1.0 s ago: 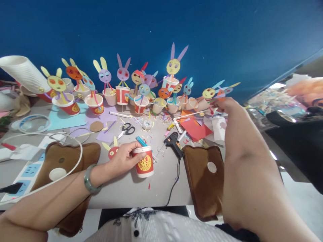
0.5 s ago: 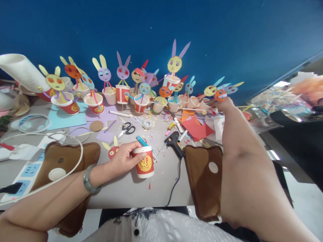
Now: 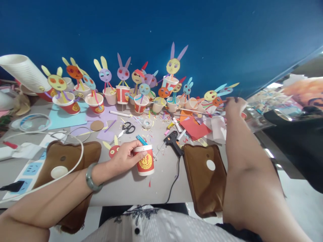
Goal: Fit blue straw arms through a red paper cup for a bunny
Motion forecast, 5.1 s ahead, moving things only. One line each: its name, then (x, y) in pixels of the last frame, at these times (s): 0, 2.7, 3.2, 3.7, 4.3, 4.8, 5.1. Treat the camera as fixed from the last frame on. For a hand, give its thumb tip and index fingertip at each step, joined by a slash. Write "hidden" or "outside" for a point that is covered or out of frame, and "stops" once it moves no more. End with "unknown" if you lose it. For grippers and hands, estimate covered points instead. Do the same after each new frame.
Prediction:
dark thread snips: hidden hidden (239, 98) (245, 109) (195, 105) stops

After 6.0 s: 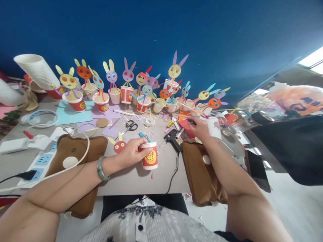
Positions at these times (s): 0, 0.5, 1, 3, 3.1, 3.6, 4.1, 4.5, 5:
dark thread snips: (192, 122) (214, 126) (200, 135) (203, 111) (202, 110) hidden hidden hidden hidden
right hand: (188, 122)/(186, 120) (210, 124)/(207, 122) (198, 135)/(196, 133) (198, 111)/(201, 108) (198, 111)/(201, 108) (199, 112)/(202, 108) (200, 113)/(203, 109) (200, 114)/(203, 110) (202, 111)/(205, 108)

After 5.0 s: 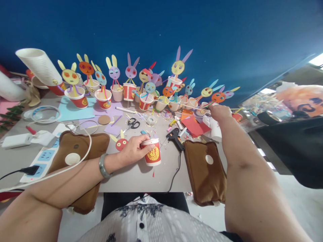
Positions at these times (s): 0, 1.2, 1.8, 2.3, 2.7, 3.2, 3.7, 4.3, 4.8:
red paper cup with gold emblem: (152, 153) (153, 152) (150, 140) (150, 135) (151, 134) (148, 131) (149, 136) (150, 137) (151, 140)
dark thread snips: hidden (214, 118) (175, 122) (162, 127) (163, 129) (159, 135) stops
left hand: (154, 146)/(148, 147) (154, 145)/(149, 146) (149, 135)/(147, 135) (148, 132)/(148, 132) (149, 131)/(146, 130) (149, 128)/(148, 130) (151, 131)/(146, 130) (152, 133)/(148, 134) (153, 133)/(147, 134)
right hand: (206, 110)/(209, 106) (207, 117)/(205, 115) (163, 121)/(164, 123) (153, 130)/(151, 127) (152, 131)/(152, 127) (153, 135)/(155, 134) (154, 135)/(157, 133) (154, 137)/(158, 136) (155, 136)/(157, 136)

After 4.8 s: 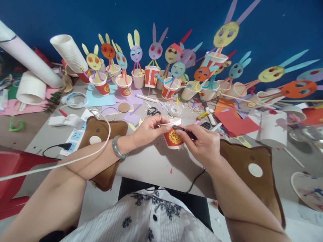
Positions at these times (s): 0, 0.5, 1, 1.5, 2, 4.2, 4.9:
red paper cup with gold emblem: (173, 134) (171, 140) (169, 145) (168, 149) (168, 150) (177, 111) (175, 105)
dark thread snips: (185, 132) (188, 131) (185, 135) (185, 137) (185, 137) (216, 118) (177, 140)
left hand: (177, 127)/(169, 127) (175, 129)/(168, 127) (175, 136)/(170, 132) (176, 139)/(171, 136) (175, 140)/(171, 136) (171, 123)/(170, 122) (168, 117)/(168, 118)
right hand: (178, 130)/(181, 131) (180, 132)/(187, 130) (179, 137)/(185, 134) (180, 140)/(184, 137) (180, 140)/(184, 138) (203, 117)/(199, 119) (176, 128)/(170, 140)

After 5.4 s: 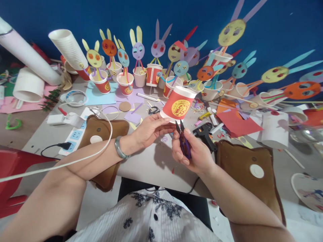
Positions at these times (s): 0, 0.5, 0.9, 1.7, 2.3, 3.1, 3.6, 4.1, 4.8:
red paper cup with gold emblem: (179, 104) (178, 105) (178, 106) (180, 108) (181, 113) (181, 109) (181, 112) (182, 114) (183, 117)
dark thread snips: (183, 140) (183, 140) (183, 141) (184, 139) (184, 130) (184, 129) (183, 129) stops
left hand: (173, 119)/(173, 119) (171, 120)/(174, 119) (172, 121)/(175, 120) (172, 116)/(169, 119) (173, 116)/(166, 119) (174, 117)/(167, 119) (172, 118)/(167, 121) (173, 120)/(168, 122) (172, 122)/(169, 124)
right hand: (182, 126)/(176, 139) (181, 127)/(175, 139) (181, 128)/(175, 140) (183, 127)/(178, 139) (179, 131)/(181, 130) (179, 131)/(181, 130) (179, 131)/(182, 132) (180, 132)/(183, 135) (180, 134)/(184, 136)

